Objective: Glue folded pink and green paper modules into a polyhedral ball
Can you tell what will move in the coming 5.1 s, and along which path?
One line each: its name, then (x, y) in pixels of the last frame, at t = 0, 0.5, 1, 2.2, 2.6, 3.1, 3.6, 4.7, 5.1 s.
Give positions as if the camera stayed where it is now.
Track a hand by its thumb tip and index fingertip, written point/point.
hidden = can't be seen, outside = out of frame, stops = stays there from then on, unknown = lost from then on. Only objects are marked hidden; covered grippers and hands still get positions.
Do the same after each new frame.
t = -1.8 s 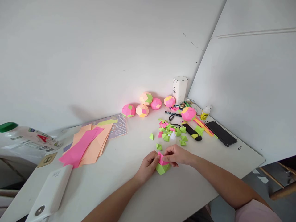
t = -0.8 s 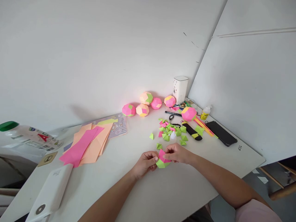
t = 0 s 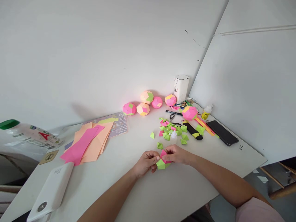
left hand: (160, 157)/(157, 162) (160, 155)/(157, 161) (161, 157)/(157, 163) (158, 152)/(157, 157) (159, 152)/(158, 158) (161, 160)/(164, 159) (161, 162)/(162, 163) (164, 162)/(165, 160) (164, 165)/(164, 164)
right hand: (162, 158)/(167, 159) (161, 155)/(165, 156) (162, 159)/(168, 159) (162, 151)/(164, 154) (161, 156)/(166, 158) (161, 159)/(164, 161) stops

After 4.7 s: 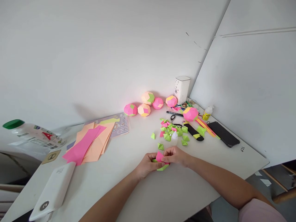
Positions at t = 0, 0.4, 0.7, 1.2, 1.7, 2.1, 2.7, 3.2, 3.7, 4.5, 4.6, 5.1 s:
partly built pink and green paper ball: (161, 162) (161, 163) (162, 164) (163, 164) (162, 163) (162, 164) (161, 167) (160, 168) (160, 169) (160, 169) (161, 168) (162, 166)
folded green paper module: (161, 147) (161, 147) (161, 147) (161, 147) (161, 147) (161, 147) (161, 147) (160, 146) (160, 152) (172, 156) stops
left hand: (165, 163)/(166, 161) (164, 166)/(165, 164) (162, 159)/(161, 162) (161, 157)/(156, 163) (158, 150)/(161, 157) (159, 156)/(160, 157) (160, 158)/(160, 160) (159, 158)/(158, 162) (159, 159)/(158, 162) (159, 160)/(157, 164) (159, 160)/(158, 164) (158, 157)/(158, 160)
right hand: (161, 159)/(164, 161) (162, 161)/(165, 161) (162, 159)/(166, 159) (162, 157)/(165, 159) (162, 152)/(166, 156) (162, 151)/(163, 158) (161, 156)/(164, 160) (165, 157)/(160, 154) (166, 154)/(163, 156) (170, 142)/(172, 134) (169, 142)/(170, 135) (172, 143)/(170, 133)

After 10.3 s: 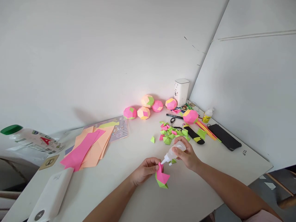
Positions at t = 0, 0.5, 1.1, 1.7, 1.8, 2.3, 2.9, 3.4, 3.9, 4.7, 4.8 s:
right hand: (173, 148)/(175, 145) (172, 151)/(174, 148) (172, 155)/(174, 151) (172, 156)/(173, 151) (172, 155)/(173, 151) (172, 155)/(174, 151) (172, 153)/(174, 149) (172, 148)/(174, 146) (172, 150)/(174, 148) (171, 146)/(173, 146) (171, 147)/(172, 147)

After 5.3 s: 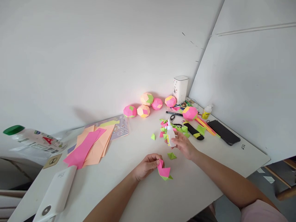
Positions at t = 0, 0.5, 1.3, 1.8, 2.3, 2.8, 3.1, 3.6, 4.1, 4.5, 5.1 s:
partly built pink and green paper ball: (164, 171) (164, 172) (165, 171) (165, 171) (163, 164) (165, 164) (164, 163) (165, 165) (165, 165) (165, 165) (165, 168)
folded green paper module: (172, 156) (172, 156) (169, 154) (167, 155) (166, 153) (164, 152) (164, 152) (164, 154) (164, 154) (164, 154) (167, 155)
left hand: (161, 161)/(161, 165) (161, 161)/(161, 166) (161, 160)/(162, 165) (161, 160)/(162, 165) (158, 156)/(159, 159) (160, 158)/(161, 159) (160, 157)/(161, 159) (160, 159)/(161, 160) stops
right hand: (171, 138)/(170, 134) (170, 144)/(169, 136) (171, 158)/(171, 159) (169, 157)/(169, 159) (167, 151)/(169, 152) (163, 149)/(166, 152) (164, 150)/(167, 152) (164, 152)/(166, 154) stops

